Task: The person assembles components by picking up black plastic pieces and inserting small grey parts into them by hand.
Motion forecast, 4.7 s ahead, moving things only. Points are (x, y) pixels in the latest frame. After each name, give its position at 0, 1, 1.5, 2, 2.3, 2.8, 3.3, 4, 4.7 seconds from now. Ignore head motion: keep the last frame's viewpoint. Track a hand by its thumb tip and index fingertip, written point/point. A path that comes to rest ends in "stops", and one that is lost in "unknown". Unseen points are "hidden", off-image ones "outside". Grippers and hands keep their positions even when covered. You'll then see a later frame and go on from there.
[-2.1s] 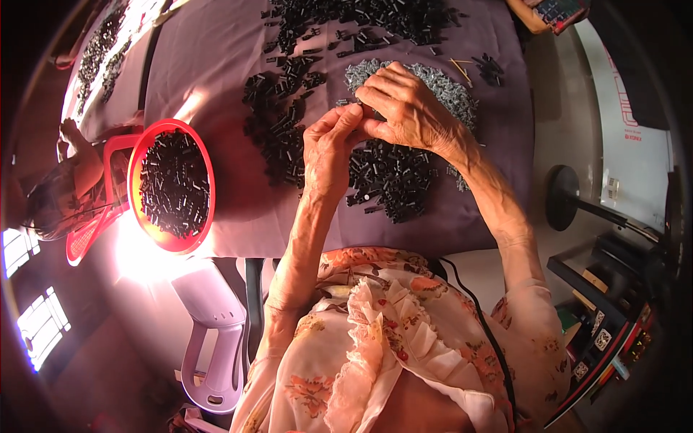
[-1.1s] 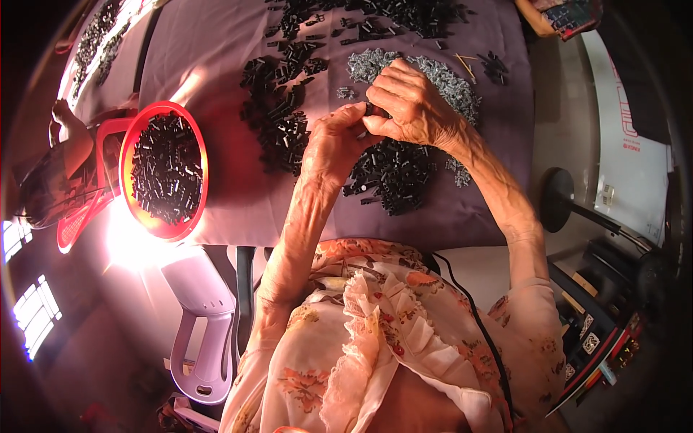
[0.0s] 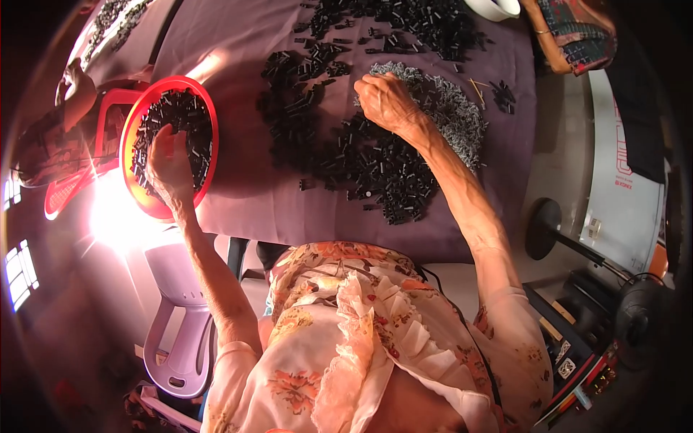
black plastic piece: hidden hidden hidden hidden hidden (341, 82) (353, 97) (362, 100) (359, 113)
left hand: (181, 130)/(172, 125) (351, 106)/(362, 111) (367, 111)/(375, 118) (305, 105)/(301, 102) (317, 90)/(306, 89) (341, 90)/(336, 83) (338, 92)/(350, 93) (350, 98)/(361, 101) (360, 118)/(358, 114)
right hand: (363, 96)/(368, 99) (382, 109)/(378, 102) (393, 95)/(392, 92) (380, 115)/(380, 111) (381, 115)/(380, 114) (385, 110)/(383, 109) (378, 103)/(378, 96) (377, 106)/(375, 98) (375, 69)/(377, 69)

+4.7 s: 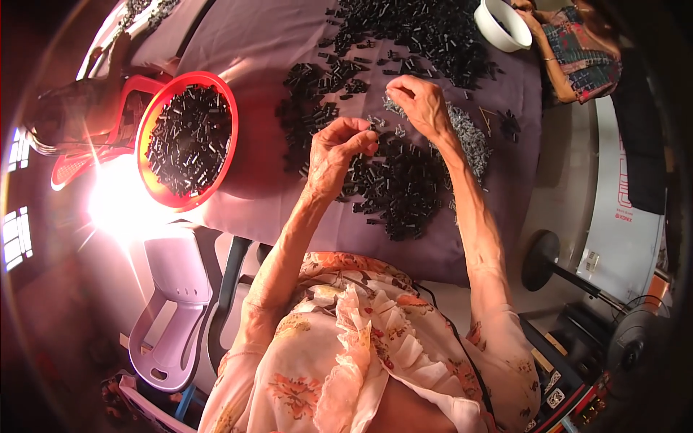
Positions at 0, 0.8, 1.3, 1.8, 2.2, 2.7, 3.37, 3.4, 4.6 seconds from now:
black plastic piece: (371, 129) (351, 107) (382, 120) (381, 119) (386, 121) (386, 123) (391, 109) (391, 109) (391, 125)
small grey insert: hidden (364, 103) (386, 116) hidden hidden hidden hidden hidden hidden
left hand: (372, 134)/(370, 130) (353, 114)/(351, 107) (377, 126)/(379, 115) (381, 127)/(381, 115) (381, 127)/(385, 119) (382, 129)/(385, 121) (378, 115)/(387, 111) (378, 115)/(387, 111) (378, 116)/(398, 122)
right hand: (389, 90)/(391, 90) (372, 104)/(371, 100) (396, 118)/(389, 112) (397, 114)/(392, 109) (401, 116)/(397, 112) (400, 118)/(395, 116) (392, 124)/(399, 104) (391, 124)/(399, 106) (387, 134)/(406, 127)

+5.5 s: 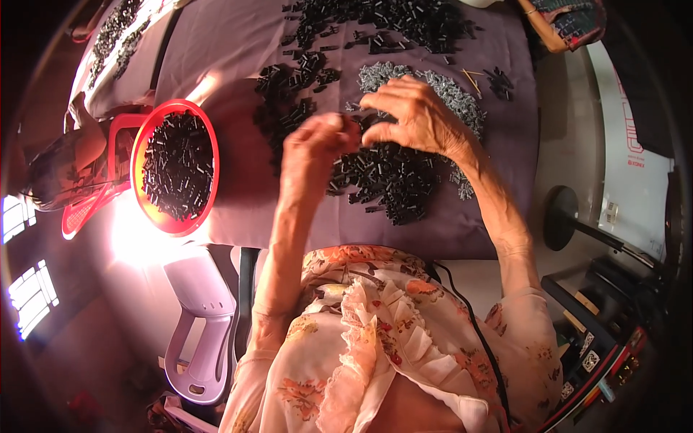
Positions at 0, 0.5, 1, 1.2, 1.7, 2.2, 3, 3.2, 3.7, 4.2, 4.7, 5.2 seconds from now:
black plastic piece: hidden hidden (340, 94) (354, 122) (342, 132) (332, 120) (351, 123) (356, 126) (342, 124) hidden hidden hidden
left hand: (328, 118)/(338, 120) (173, 156)/(168, 151) (313, 121)/(313, 109) (351, 127)/(352, 118) (336, 133)/(341, 129) (331, 127)/(331, 117) (350, 129)/(351, 119) (356, 131)/(357, 119) (335, 130)/(337, 121) (253, 147)/(251, 138) stops
right hand: (366, 133)/(375, 108) (342, 76)/(344, 77) (343, 98)/(340, 95) (357, 124)/(356, 123) (381, 100)/(380, 97) (358, 98)/(364, 101) (358, 119)/(354, 113) (359, 119)/(357, 113) (359, 126)/(353, 114) (315, 108)/(302, 77) (340, 97)/(332, 74) (340, 84)/(336, 75)

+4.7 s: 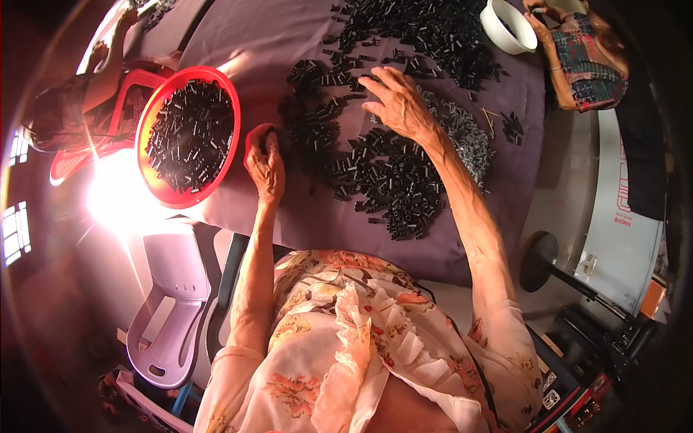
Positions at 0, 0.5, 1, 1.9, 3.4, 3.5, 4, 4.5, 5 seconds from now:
left hand: (271, 133)/(270, 125) (272, 133)/(270, 126) (271, 133)/(270, 126) (272, 133)/(269, 125) (390, 125)/(393, 115) (392, 126)/(394, 116) (394, 122)/(398, 113) (390, 114)/(397, 111) (388, 113)/(406, 121)
right hand: (365, 108)/(363, 83) (368, 95)/(366, 85) (364, 80)/(364, 77) (339, 85)/(343, 85) (405, 114)/(397, 101) (406, 116)/(399, 103) (400, 108)/(401, 98) (401, 127)/(410, 100) (403, 130)/(416, 122)

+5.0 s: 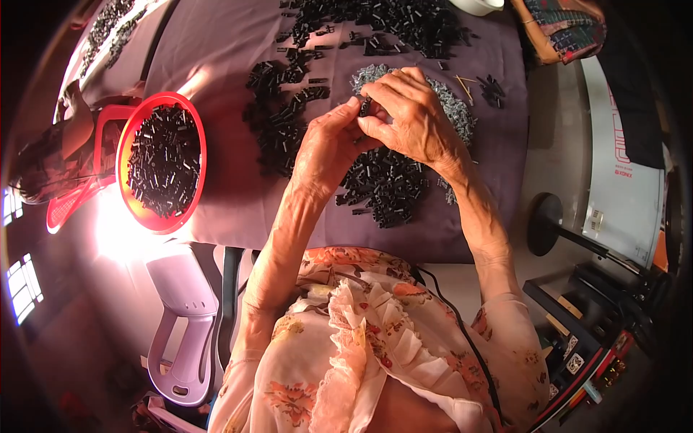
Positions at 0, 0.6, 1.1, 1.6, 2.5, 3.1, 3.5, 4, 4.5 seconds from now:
black plastic piece: (365, 106) (368, 115) (372, 117) (374, 121) hidden hidden hidden hidden hidden
left hand: (349, 100)/(370, 104) (353, 107)/(375, 112) (360, 108)/(377, 113) (362, 109)/(380, 113) (158, 168)/(153, 162) (186, 138)/(182, 125) (155, 136)/(155, 127) (141, 156)/(134, 149) (309, 154)/(311, 142)
right hand: (367, 114)/(379, 103) (372, 125)/(385, 117) (373, 126)/(385, 114) (375, 127)/(386, 120) (328, 89)/(326, 86) (332, 103)/(322, 87) (332, 103)/(323, 86) (337, 84)/(330, 84) (338, 90)/(335, 88)

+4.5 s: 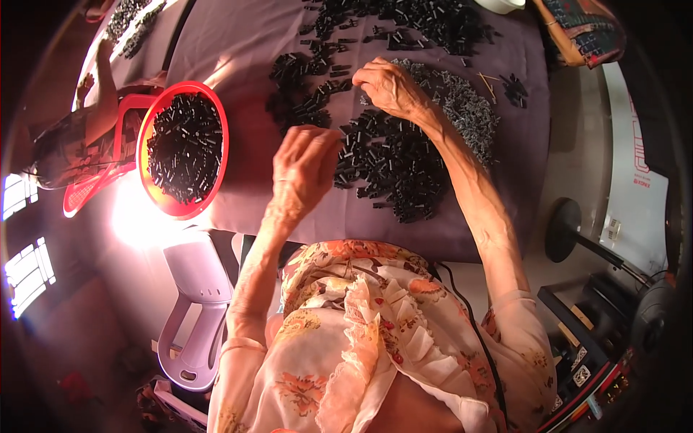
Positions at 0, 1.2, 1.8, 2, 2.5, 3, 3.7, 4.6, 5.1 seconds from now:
black plastic piece: hidden hidden (351, 72) (366, 71) (381, 85) (373, 83) (330, 70) (381, 77) (385, 78)
small grey insert: hidden hidden hidden (391, 98) (385, 83) hidden hidden hidden hidden
left hand: (336, 144)/(339, 132) (349, 94)/(345, 88) (345, 71)/(346, 65) (363, 80)/(360, 70) (378, 93)/(375, 88) (373, 89)/(372, 80) (331, 77)/(330, 69) (378, 90)/(378, 83) (378, 84)/(384, 87)
right hand: (366, 83)/(363, 81) (382, 93)/(384, 90) (392, 103)/(392, 102) (396, 92)/(397, 91) (393, 82)/(395, 78) (384, 84)/(381, 77) (359, 105)/(359, 103) (392, 69)/(382, 65) (392, 78)/(380, 73)

